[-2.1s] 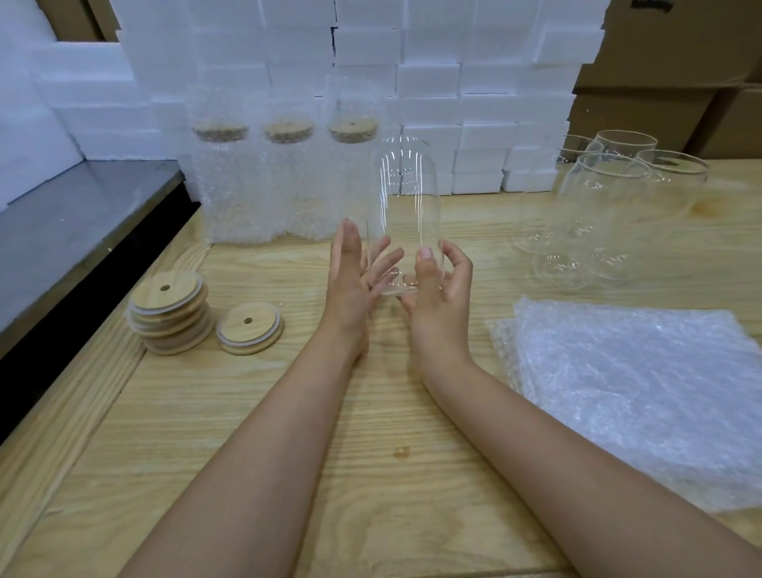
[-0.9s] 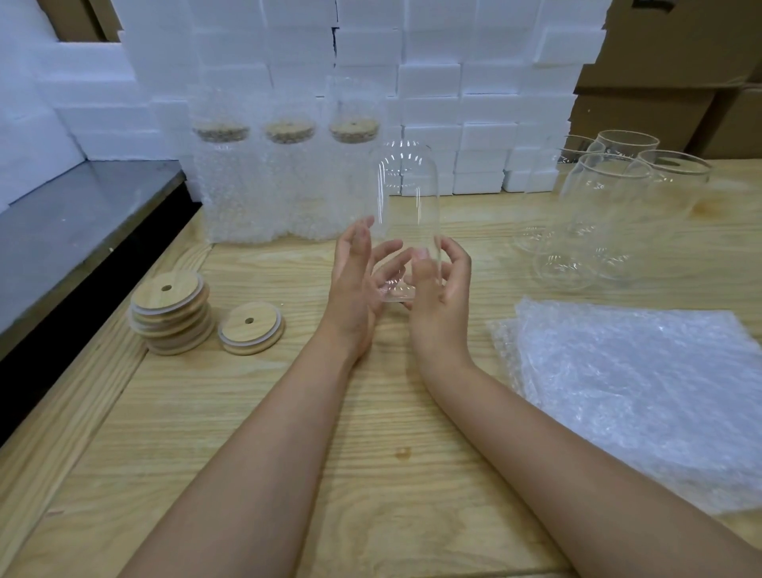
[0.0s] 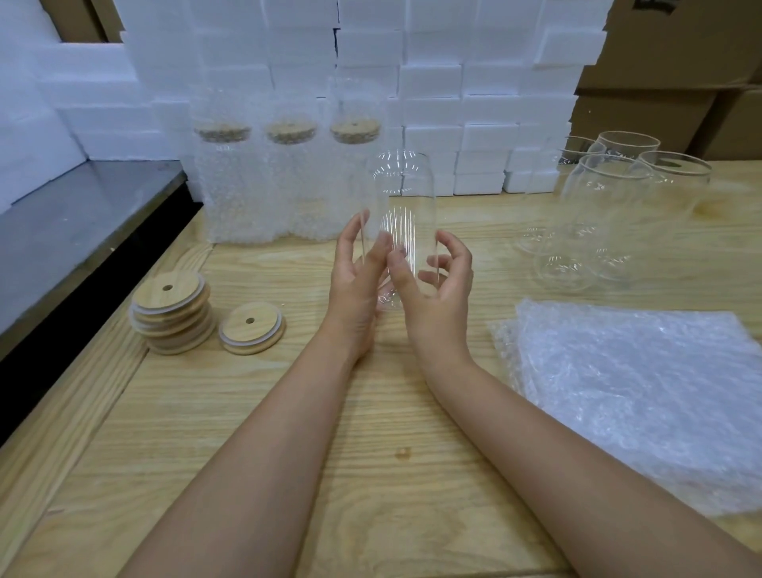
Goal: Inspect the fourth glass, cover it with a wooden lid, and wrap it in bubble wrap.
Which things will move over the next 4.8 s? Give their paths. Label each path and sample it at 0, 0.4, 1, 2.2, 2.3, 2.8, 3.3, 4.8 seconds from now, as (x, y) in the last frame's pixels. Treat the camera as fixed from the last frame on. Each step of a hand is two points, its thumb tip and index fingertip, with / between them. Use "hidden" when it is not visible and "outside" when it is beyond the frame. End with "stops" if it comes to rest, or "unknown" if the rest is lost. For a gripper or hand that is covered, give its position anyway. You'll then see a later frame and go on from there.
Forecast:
clear drinking glass: (399, 230) (402, 230) (403, 232) (421, 245) (428, 244) (423, 234) (397, 244) (418, 248)
left hand: (409, 234)/(376, 212) (359, 223)/(376, 219) (401, 242)/(377, 210) (424, 284)/(393, 217) (425, 280)/(394, 209) (433, 285)/(392, 213) (430, 292)/(377, 229) (413, 276)/(382, 215)
right hand: (389, 250)/(432, 230) (436, 243)/(431, 232) (407, 244)/(424, 229) (377, 279)/(429, 230) (378, 277)/(430, 226) (374, 268)/(446, 212) (369, 286)/(426, 209) (380, 288)/(429, 223)

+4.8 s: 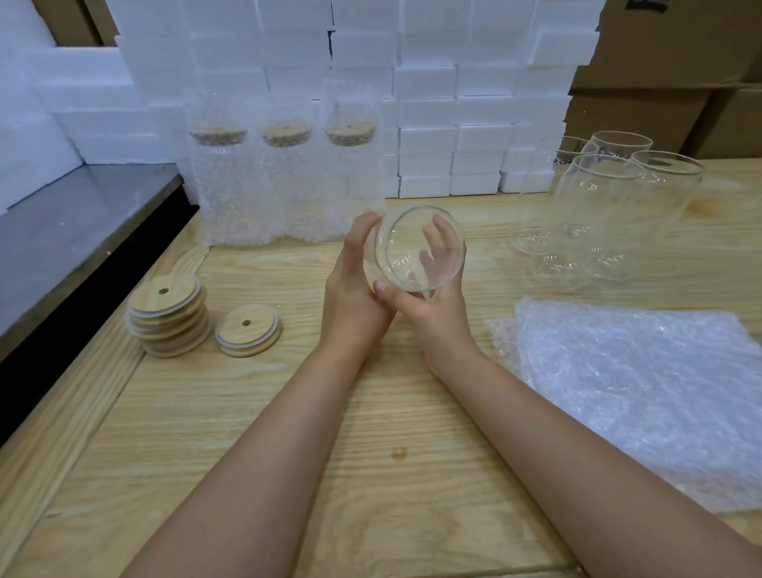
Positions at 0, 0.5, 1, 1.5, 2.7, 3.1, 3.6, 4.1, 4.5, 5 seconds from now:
clear drinking glass: (413, 249) (420, 240) (396, 244) (411, 240) (401, 237) (401, 239) (401, 242) stops
round wooden lid: (248, 329) (248, 329) (248, 329) (248, 329) (248, 329) (235, 332) (251, 316) (388, 155) (411, 181) (407, 186)
right hand: (376, 290)/(424, 224) (377, 279)/(435, 213) (369, 286)/(426, 210) (369, 284)/(436, 208) unknown

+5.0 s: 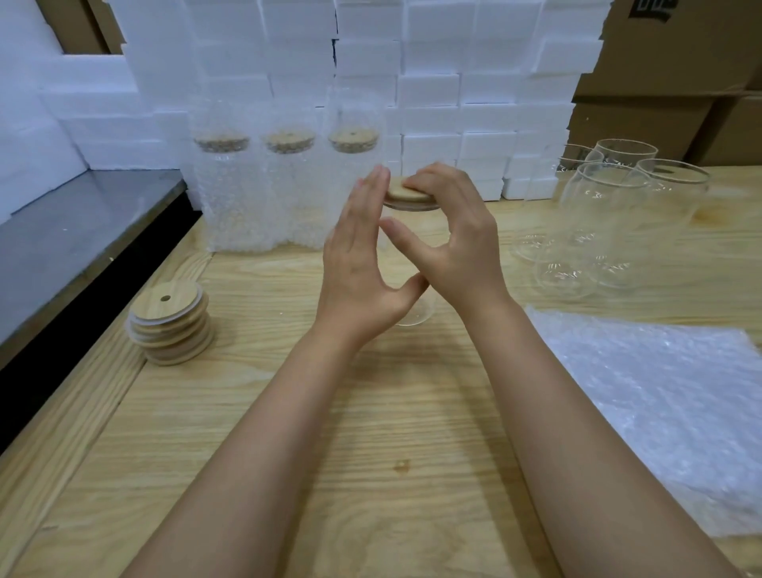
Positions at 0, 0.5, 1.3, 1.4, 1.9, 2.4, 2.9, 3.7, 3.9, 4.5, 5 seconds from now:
clear drinking glass: (407, 254) (408, 254) (399, 249) (399, 250) (400, 245) (400, 245) (400, 245) (400, 245) (400, 245) (412, 240) (454, 163)
round wooden lid: (411, 194) (408, 197) (404, 187) (403, 186) (403, 186) (403, 186) (403, 186) (403, 186) (403, 186) (416, 180) (513, 76)
bubble wrap bag: (658, 404) (658, 404) (641, 416) (641, 411) (631, 361) (470, 284) (448, 316) (439, 316) (440, 314) (450, 327) (465, 308)
left hand: (432, 266)/(376, 177) (433, 270)/(375, 185) (422, 296)/(361, 218) (422, 294)/(361, 218) (341, 243)/(318, 227) (352, 251)/(367, 287) (372, 273)/(390, 281) (387, 283)/(402, 270) (385, 298)/(389, 296) (392, 292)/(392, 297) (403, 293)/(405, 289)
right hand: (383, 215)/(407, 190) (380, 224)/(406, 191) (682, 337)/(677, 343) (679, 342)/(674, 343) (599, 251)/(570, 224) (382, 293)/(369, 291) (426, 302)/(419, 270) (408, 294)/(429, 320) (419, 298)/(431, 311) (385, 211)/(420, 167) (477, 89)/(504, 84)

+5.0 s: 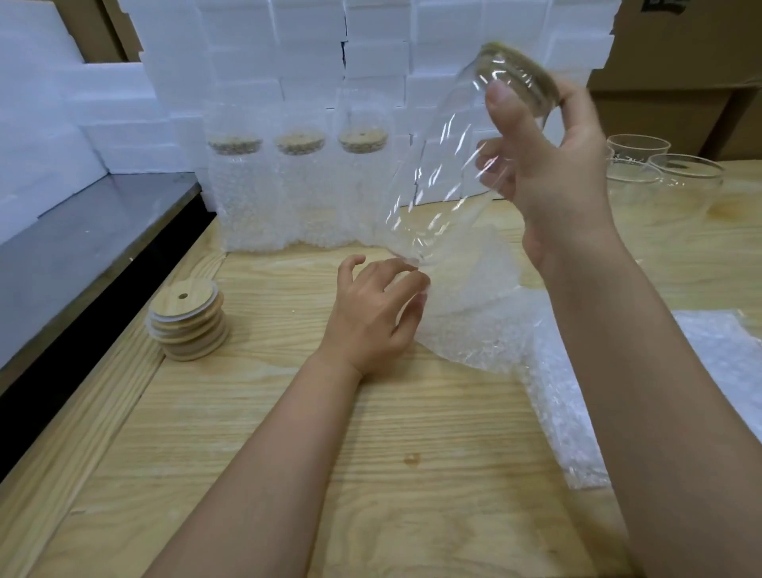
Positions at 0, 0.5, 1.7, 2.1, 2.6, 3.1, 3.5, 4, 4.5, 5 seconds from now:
clear drinking glass: (462, 161) (484, 187) (437, 225) (424, 244) (425, 245) (418, 248) (417, 261) (384, 236) (418, 221) (431, 237)
round wooden lid: (520, 74) (513, 104) (453, 145) (430, 170) (431, 168) (422, 171) (430, 186) (382, 161) (431, 158) (438, 163)
bubble wrap bag: (474, 304) (474, 297) (429, 292) (421, 280) (423, 269) (419, 258) (430, 241) (386, 212) (421, 201) (440, 219)
left hand: (412, 290)/(415, 287) (414, 281)/(407, 284) (428, 300)/(408, 247) (422, 252)/(404, 226) (426, 292)/(411, 254) (421, 289)/(405, 254) (422, 298)/(411, 254) (404, 263)/(369, 218) (431, 271)/(375, 188) (432, 280)/(413, 250)
right hand: (485, 88)/(512, 82) (477, 118)/(517, 91) (422, 165)/(455, 137) (404, 189)/(430, 164) (404, 187)/(432, 163) (482, 187)/(463, 165) (519, 156)/(522, 136) (465, 218)/(438, 214) (377, 230)/(433, 201) (430, 254)/(419, 227)

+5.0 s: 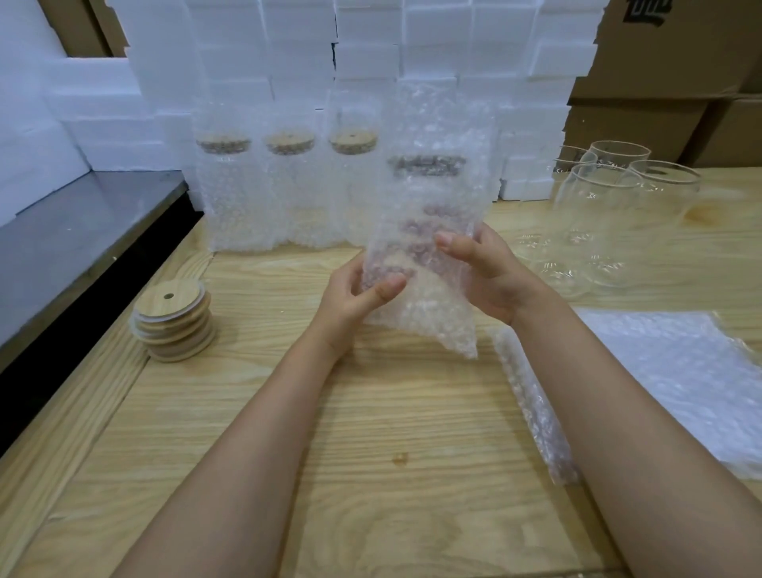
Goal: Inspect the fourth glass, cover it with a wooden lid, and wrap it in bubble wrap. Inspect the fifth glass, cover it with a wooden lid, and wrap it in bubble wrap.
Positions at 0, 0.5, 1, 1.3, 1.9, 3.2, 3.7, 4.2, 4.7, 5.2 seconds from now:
clear drinking glass: (420, 238) (407, 245) (442, 227) (440, 198) (417, 194) stops
round wooden lid: (427, 166) (410, 183) (446, 171) (446, 151) (419, 144) stops
bubble wrap bag: (429, 220) (417, 221) (448, 206) (445, 182) (420, 177) stops
clear drinking glass: (581, 230) (581, 230) (581, 230) (581, 230) (581, 230) (518, 249) (416, 263) (394, 254) (399, 263) (407, 277)
left hand: (421, 281)/(402, 252) (424, 286)/(375, 249) (396, 283)/(362, 233) (389, 295)/(377, 244) (393, 296)/(385, 244) (406, 288)/(383, 248) (420, 297)/(387, 228) (409, 299)/(364, 237) (424, 294)/(384, 226) (420, 302)/(393, 236)
right hand: (419, 255)/(408, 228) (387, 278)/(419, 226) (400, 238)/(486, 213) (405, 204)/(482, 188) (379, 203)/(459, 179) (475, 217)/(496, 199) (378, 256)/(455, 190) (367, 292)/(424, 228) (359, 287)/(421, 225) (403, 237)/(432, 248)

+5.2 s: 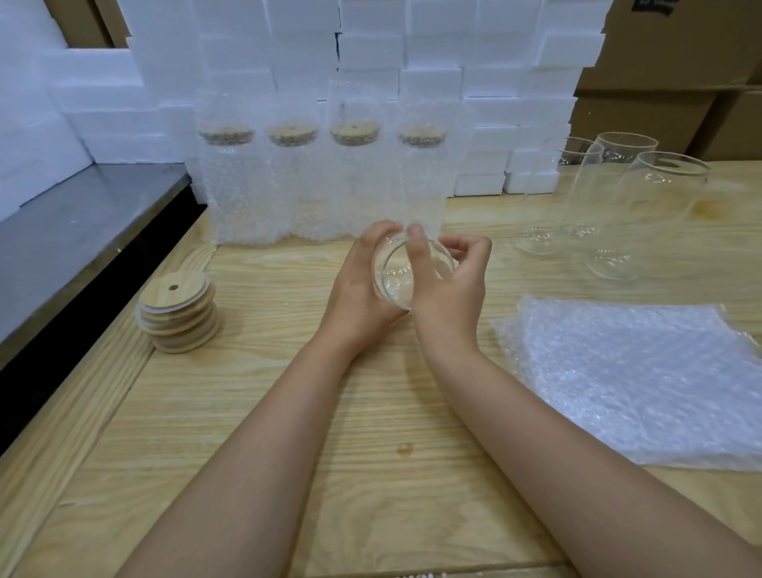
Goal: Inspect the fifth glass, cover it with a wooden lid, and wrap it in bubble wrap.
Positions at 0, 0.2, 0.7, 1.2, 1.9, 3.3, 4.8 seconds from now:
clear drinking glass: (411, 269) (410, 270) (403, 259) (384, 248) (401, 258) (375, 248) (389, 267)
left hand: (424, 294)/(397, 228) (425, 297)/(397, 229) (413, 285)/(382, 222) (416, 280)/(369, 218) (419, 288)/(384, 221) (401, 241)/(339, 194) (355, 227)/(368, 240)
right hand: (408, 228)/(437, 239) (434, 225)/(438, 244) (356, 253)/(420, 222) (372, 282)/(407, 208) (429, 230)/(434, 242) (384, 289)/(408, 215) (356, 268)/(394, 219)

